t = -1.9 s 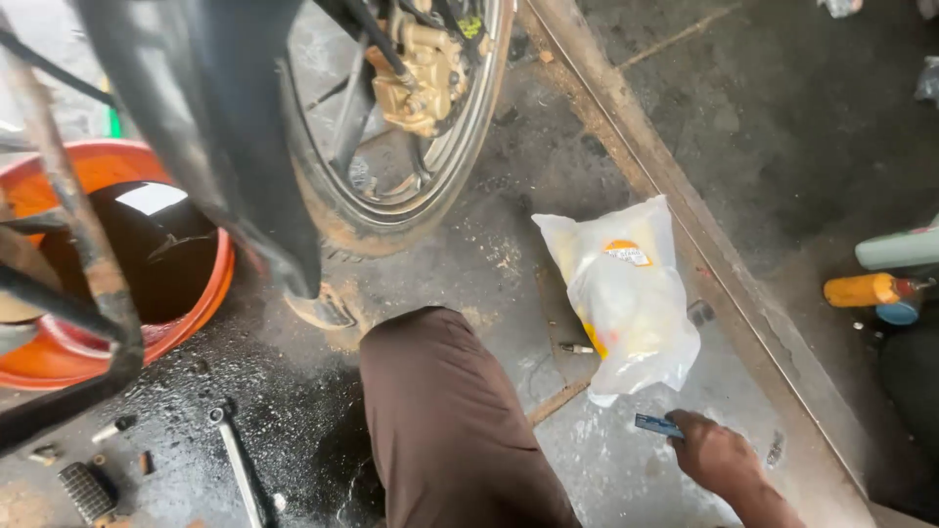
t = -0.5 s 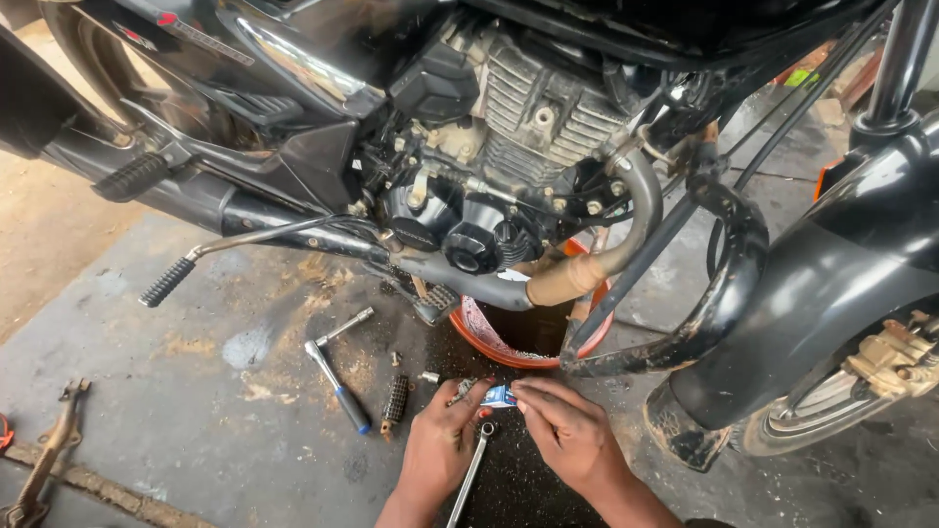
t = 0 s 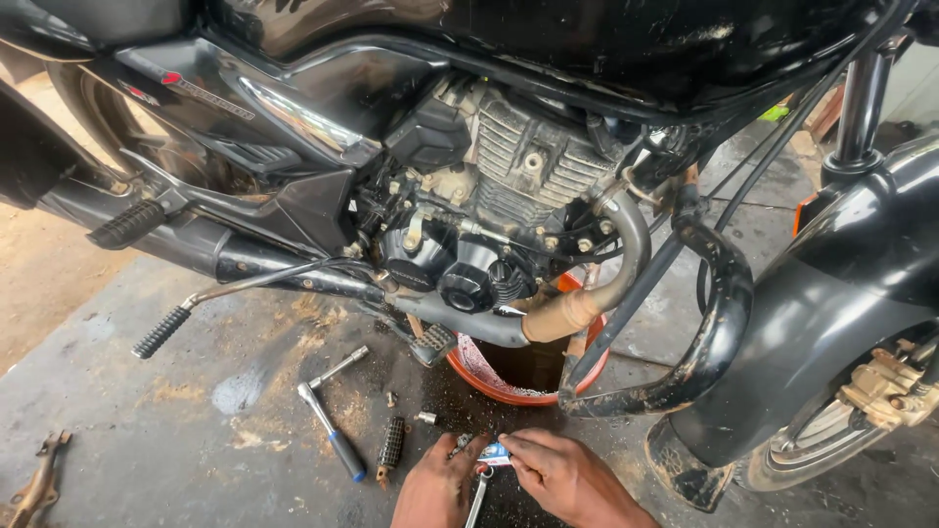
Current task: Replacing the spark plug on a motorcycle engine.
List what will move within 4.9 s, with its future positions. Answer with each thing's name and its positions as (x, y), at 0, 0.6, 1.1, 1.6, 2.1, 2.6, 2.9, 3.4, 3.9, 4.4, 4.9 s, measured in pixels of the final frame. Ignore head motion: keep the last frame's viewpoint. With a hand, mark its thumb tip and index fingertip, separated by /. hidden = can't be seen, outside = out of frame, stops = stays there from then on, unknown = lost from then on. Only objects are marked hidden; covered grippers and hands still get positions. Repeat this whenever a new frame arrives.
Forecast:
blue and white spark plug box: (494, 453) (504, 451) (487, 450) (454, 450) (458, 453) (453, 434) (451, 435) (446, 435) (428, 449) (410, 463) (392, 478)
new spark plug: hidden hidden hidden hidden hidden hidden hidden hidden (488, 446) (464, 410) (455, 410)
small grey rag: (459, 444) (457, 462) (464, 466) (423, 458) (423, 446) (435, 456) (440, 459) (436, 460) (463, 464) (458, 476) (456, 483)
small cardboard plug sleeve: hidden hidden hidden hidden hidden hidden (481, 466) (473, 466) (508, 447) (505, 464) (502, 482)
left hand: (468, 473)/(484, 438) (486, 457)/(477, 434) (497, 468)/(477, 427) (439, 447)/(435, 415) (443, 434)/(427, 413) (425, 425)/(425, 409) (422, 424)/(423, 409) (419, 423)/(421, 409) (483, 451)/(477, 422) (448, 417)/(466, 426) (440, 416)/(463, 422)
right hand: (516, 466)/(505, 436) (518, 454)/(512, 432) (503, 460)/(498, 444) (497, 464)/(476, 446) (504, 448)/(466, 454) (479, 468)/(479, 459) (490, 466)/(486, 458) (484, 462)/(478, 454) (511, 445)/(504, 436) stops

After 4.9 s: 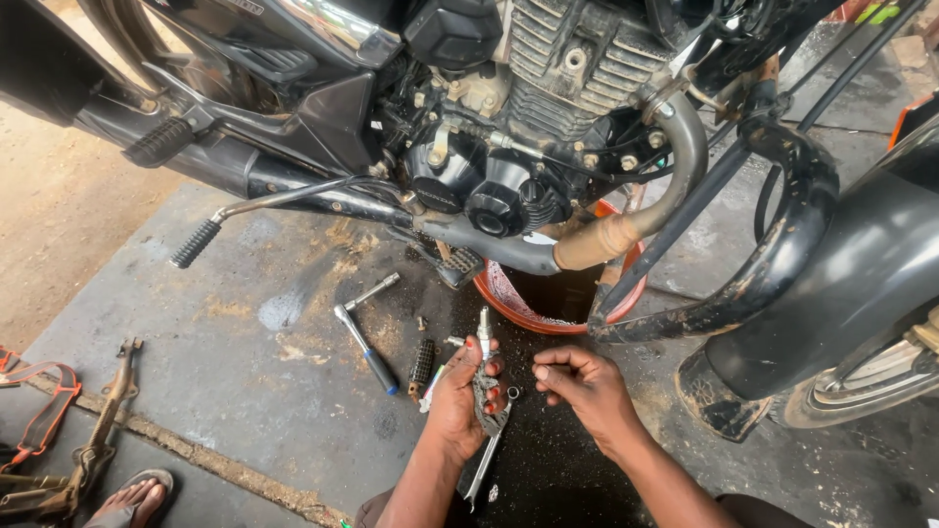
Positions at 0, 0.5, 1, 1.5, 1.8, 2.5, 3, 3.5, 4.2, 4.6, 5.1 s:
new spark plug: (484, 331) (509, 351) (526, 357) (511, 362) (514, 371) (696, 214) (690, 227) (707, 263) hidden hidden hidden
small grey rag: (486, 399) (502, 417) (499, 389) (488, 398) (498, 398) (266, 240) (189, 76) outside outside outside outside
left hand: (469, 336)/(493, 344) (491, 355)/(509, 364) (495, 353)/(505, 344) (500, 354)/(509, 349) (503, 356)/(512, 351) (288, 237)/(269, 198) (251, 82)/outside outside outside outside outside
right hand: (540, 372)/(536, 360) (532, 375)/(530, 343) (530, 373)/(516, 367) (523, 374)/(508, 379) (524, 376)/(512, 379) (721, 258)/(731, 224) (723, 211)/(745, 211) (747, 269)/(759, 248) (573, 118)/(570, 88) (571, 108)/(563, 75) (580, 100)/(579, 70)

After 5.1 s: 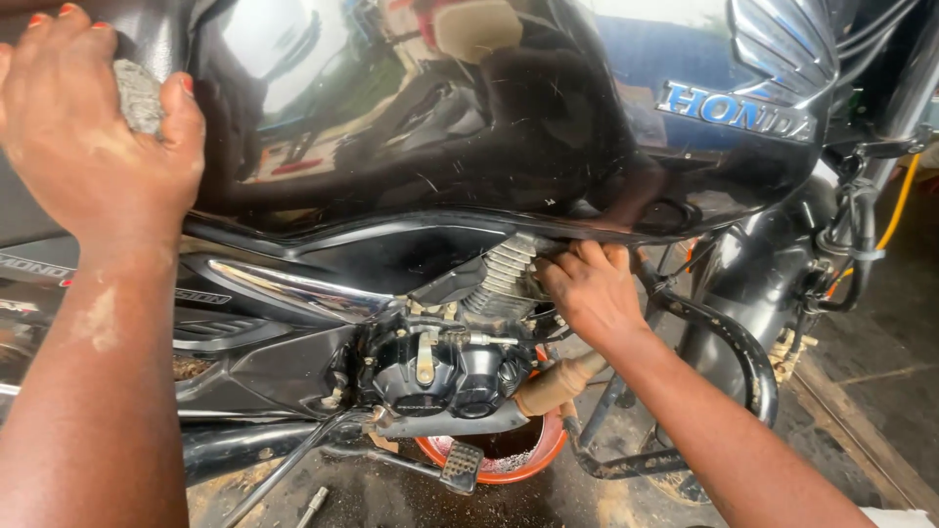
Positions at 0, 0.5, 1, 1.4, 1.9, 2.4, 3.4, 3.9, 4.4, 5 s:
right hand: (552, 285)/(543, 265) (552, 274)/(551, 265) (555, 277)/(551, 266) (557, 277)/(551, 267) (543, 273)/(549, 262) (541, 272)/(542, 252) (540, 261)/(552, 255) (542, 262)/(555, 247) (544, 264)/(553, 250) (536, 262)/(552, 251)

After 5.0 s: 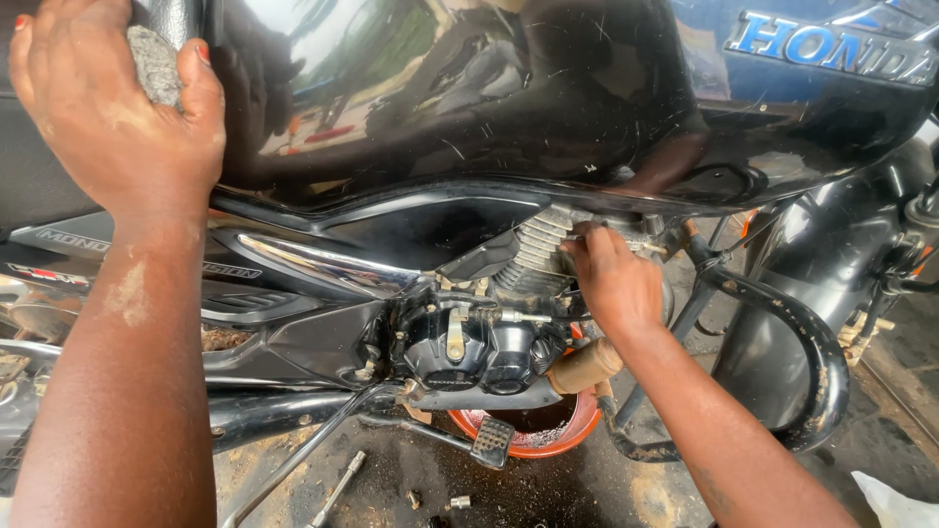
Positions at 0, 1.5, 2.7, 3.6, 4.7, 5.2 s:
small grey rag: (154, 65) (160, 83) (147, 69) hidden (180, 80) (169, 88)
left hand: (185, 84)/(134, 32) (192, 84)/(125, 30) (171, 40)/outside (434, 161)/(392, 116) (209, 54)/(141, 16) (200, 63)/(132, 26)
right hand: (569, 245)/(585, 233) (582, 264)/(578, 252) (578, 252)/(560, 236) (573, 265)/(569, 254) (592, 267)/(576, 235) (588, 261)/(578, 237)

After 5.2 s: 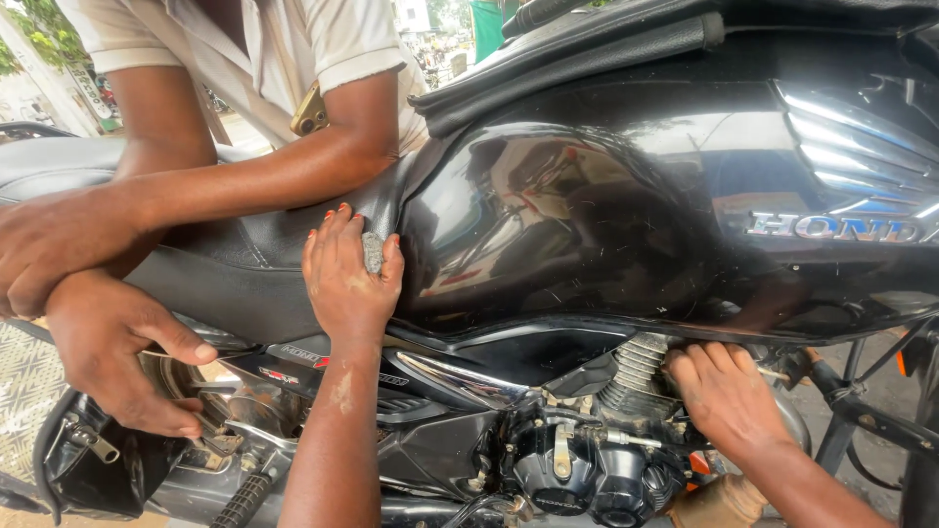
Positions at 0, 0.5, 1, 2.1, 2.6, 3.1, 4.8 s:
small grey rag: (373, 252) (364, 254) (377, 253) (389, 265) (383, 250) (391, 263) hidden
left hand: (391, 237)/(361, 221) (389, 238)/(357, 218) (395, 240)/(364, 224) (400, 264)/(377, 258) (397, 262)/(379, 251) (403, 270)/(385, 257) (399, 261)/(387, 274)

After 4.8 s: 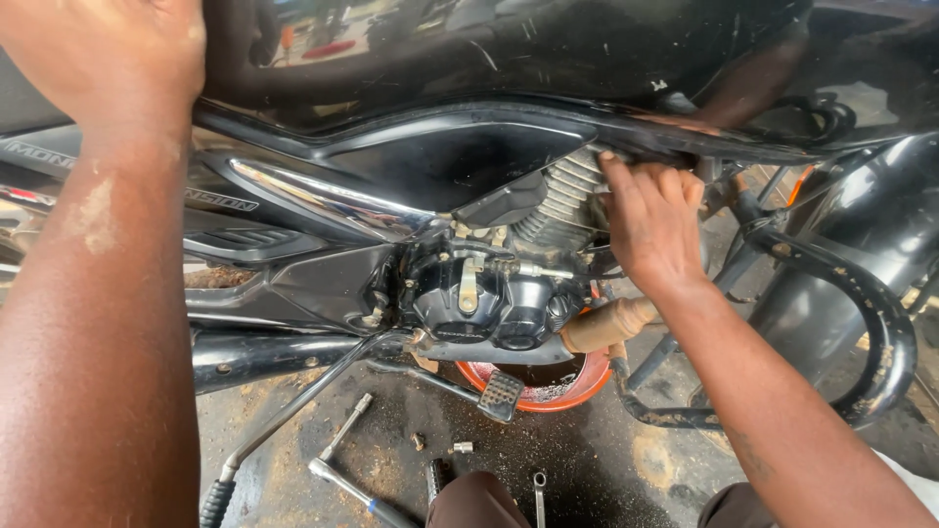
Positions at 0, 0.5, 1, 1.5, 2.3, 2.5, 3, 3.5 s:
right hand: (605, 199)/(608, 149) (607, 195)/(606, 149) (600, 196)/(607, 149) (603, 194)/(600, 146) (594, 194)/(593, 145) (592, 193)/(594, 144) (595, 190)/(598, 144) (602, 182)/(599, 130)

